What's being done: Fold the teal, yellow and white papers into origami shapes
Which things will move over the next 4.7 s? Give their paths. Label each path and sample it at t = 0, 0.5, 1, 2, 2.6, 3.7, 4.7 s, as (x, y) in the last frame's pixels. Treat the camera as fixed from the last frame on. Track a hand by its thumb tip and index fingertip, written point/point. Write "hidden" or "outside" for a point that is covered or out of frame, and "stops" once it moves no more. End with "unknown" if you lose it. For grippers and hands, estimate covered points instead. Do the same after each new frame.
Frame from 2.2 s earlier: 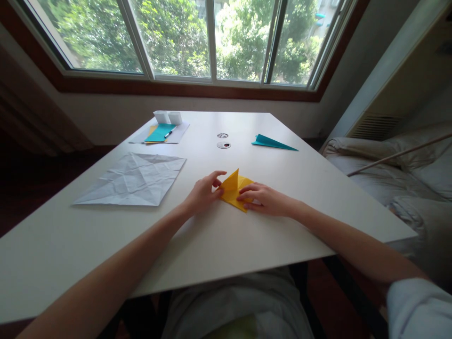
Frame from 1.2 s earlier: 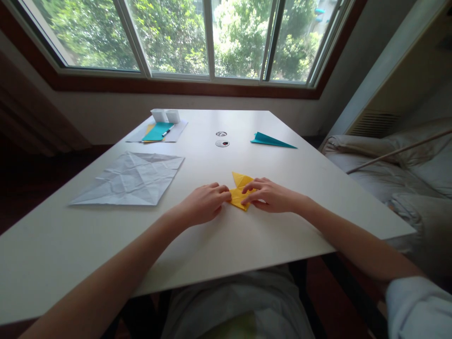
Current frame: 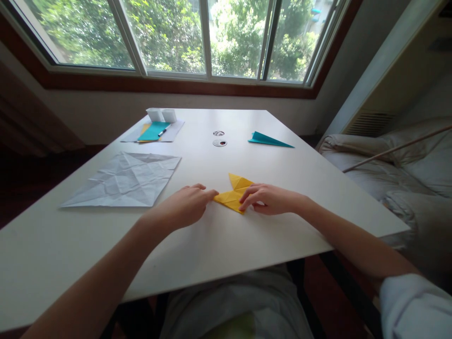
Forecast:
left hand: (201, 203)/(218, 198) (223, 188)/(219, 187) (226, 199)/(224, 194) (225, 204)/(228, 204) (224, 202)/(232, 204) (223, 206)/(240, 203) (224, 207)/(242, 203)
right hand: (254, 206)/(241, 213) (252, 207)/(240, 215) (245, 193)/(237, 181) (251, 198)/(246, 199) (244, 191)/(247, 192) (256, 195)/(258, 190) (245, 193)/(235, 184)

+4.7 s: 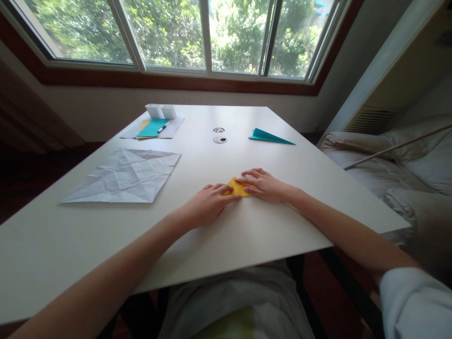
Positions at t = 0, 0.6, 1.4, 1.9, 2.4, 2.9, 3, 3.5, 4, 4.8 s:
yellow origami paper: (237, 188) (238, 187) (236, 188) (236, 186) (236, 185) (236, 187) (236, 187) (236, 186) (235, 174) (237, 178)
left hand: (224, 203)/(242, 199) (222, 201)/(244, 192) (224, 195)/(230, 195) (223, 192)/(227, 196) (222, 191)/(224, 195) (226, 194)/(229, 193) (227, 192)/(229, 193) (228, 189)/(227, 194) (230, 180)/(226, 185) (235, 181)/(229, 180)
right hand: (245, 189)/(236, 180) (247, 191)/(237, 177) (247, 196)/(241, 188) (246, 190)/(241, 188) (245, 188)/(243, 189) (245, 185)/(244, 187) (244, 185)/(243, 188) (241, 190)/(243, 191) (246, 175)/(244, 178) (241, 178)/(235, 176)

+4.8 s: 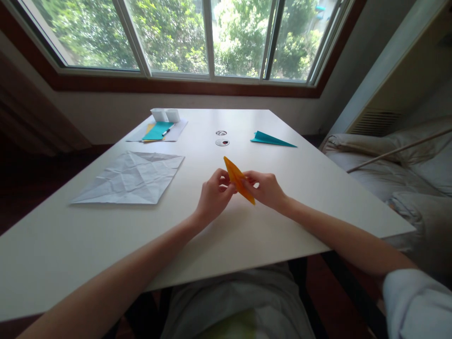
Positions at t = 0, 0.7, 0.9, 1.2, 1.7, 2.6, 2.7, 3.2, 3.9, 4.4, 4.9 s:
yellow origami paper: (239, 181) (243, 184) (243, 184) (245, 184) (239, 182) (238, 184) (238, 186) (235, 194) stops
left hand: (238, 183)/(231, 182) (234, 187)/(231, 186) (234, 188)/(234, 186) (236, 188)/(235, 187) (227, 178)/(229, 175) (227, 185)/(227, 181) (227, 185)/(228, 183) (226, 192)/(227, 193) (233, 195)/(234, 180) (237, 203)/(232, 179) unknown
right hand: (243, 181)/(237, 179) (246, 182)/(243, 181) (244, 181)/(242, 181) (247, 179)/(243, 180) (246, 176)/(240, 171) (249, 182)/(241, 173) (249, 184)/(239, 175) (243, 189)/(236, 190) (240, 190)/(236, 185) (238, 202)/(234, 184) (239, 205)/(234, 187)

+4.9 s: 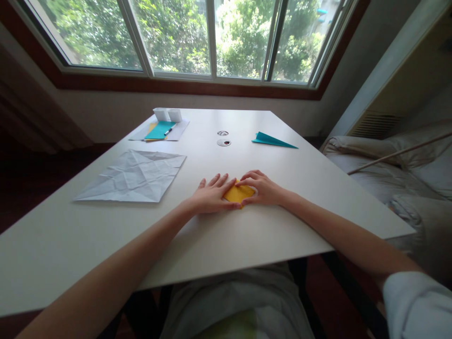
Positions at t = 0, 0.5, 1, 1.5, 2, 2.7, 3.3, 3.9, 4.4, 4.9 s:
right hand: (242, 204)/(236, 186) (242, 205)/(235, 192) (245, 209)/(235, 192) (243, 191)/(237, 192) (246, 185)/(238, 177) (245, 186)/(239, 185) (245, 194)/(241, 196) (257, 194)/(254, 195) (252, 187)/(247, 185) (247, 198)/(238, 194)

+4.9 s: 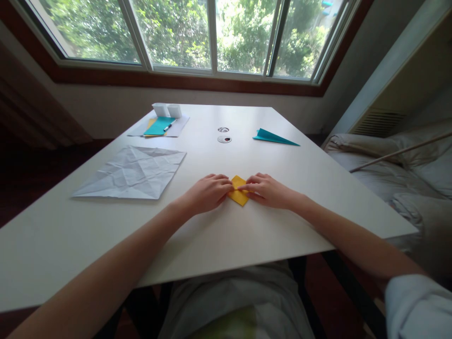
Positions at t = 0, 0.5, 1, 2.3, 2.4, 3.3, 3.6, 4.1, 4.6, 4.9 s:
yellow origami paper: (239, 190) (238, 190) (237, 190) (238, 189) (238, 189) (237, 179) (240, 175) (239, 189) (239, 191) (239, 193)
left hand: (227, 193)/(235, 193) (228, 193)/(231, 195) (219, 193)/(223, 196) (221, 192)/(235, 180) (221, 192)/(238, 185) (220, 175)/(225, 174) (228, 178)/(226, 176) (224, 186)/(224, 188) (224, 188)/(225, 189) (224, 189)/(223, 192)
right hand: (248, 195)/(239, 192) (246, 197)/(238, 192) (247, 195)/(239, 192) (247, 195)/(238, 189) (247, 195)/(238, 188) (252, 184)/(244, 180) (256, 176)/(251, 176) (253, 188)/(254, 187) stops

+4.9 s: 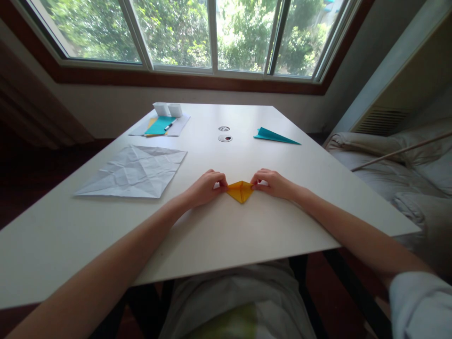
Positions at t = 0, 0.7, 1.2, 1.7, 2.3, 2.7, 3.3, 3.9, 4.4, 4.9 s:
left hand: (226, 187)/(224, 190) (226, 187)/(227, 191) (233, 199)/(241, 200) (231, 197)/(238, 201) (225, 202)/(238, 202) (224, 202)/(237, 203) (223, 202)/(238, 203) (221, 204)/(239, 203) (219, 205)/(237, 200) (216, 206)/(238, 204)
right hand: (253, 188)/(253, 188) (254, 193)/(251, 195) (253, 192)/(249, 193) (254, 194)/(249, 197) (248, 195)/(239, 191) (255, 191)/(254, 193) (252, 201)/(250, 203) (248, 198)/(239, 194) (246, 198)/(240, 195) (242, 204)/(239, 193)

